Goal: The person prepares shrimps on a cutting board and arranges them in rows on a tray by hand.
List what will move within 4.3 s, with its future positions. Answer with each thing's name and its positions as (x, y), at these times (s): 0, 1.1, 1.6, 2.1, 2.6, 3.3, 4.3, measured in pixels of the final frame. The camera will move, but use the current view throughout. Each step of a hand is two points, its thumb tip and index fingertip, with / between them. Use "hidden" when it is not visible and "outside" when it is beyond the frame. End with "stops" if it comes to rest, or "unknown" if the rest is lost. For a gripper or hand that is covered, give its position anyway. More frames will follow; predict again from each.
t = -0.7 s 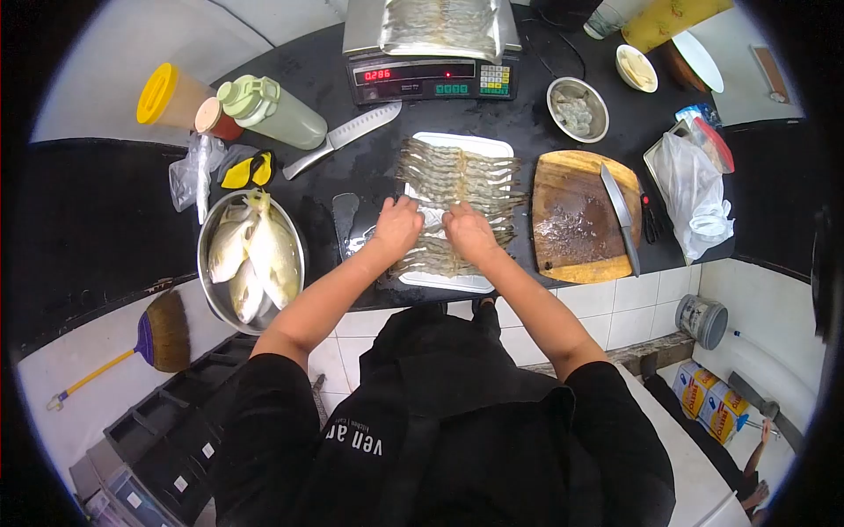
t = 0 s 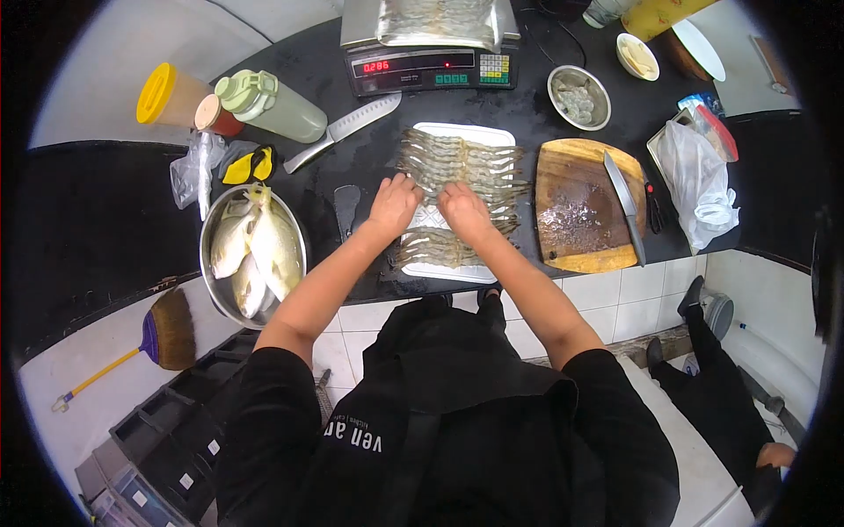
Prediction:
raw grey shrimp: (429, 232) (429, 232) (430, 230) (432, 202) stops
raw grey shrimp: hidden hidden hidden (429, 238) (432, 235) (431, 213) (431, 213)
left hand: (413, 202)/(416, 199) (419, 206)/(419, 198) (413, 231)/(412, 228) (412, 204)/(412, 198) (417, 234)/(413, 234) (417, 243)/(413, 246) (418, 256)/(418, 250)
right hand: (446, 207)/(444, 203) (455, 226)/(460, 216) (453, 233)/(451, 231) (456, 214)/(458, 208) (452, 237)/(452, 237) (454, 250)/(452, 247) (452, 258)/(452, 254)

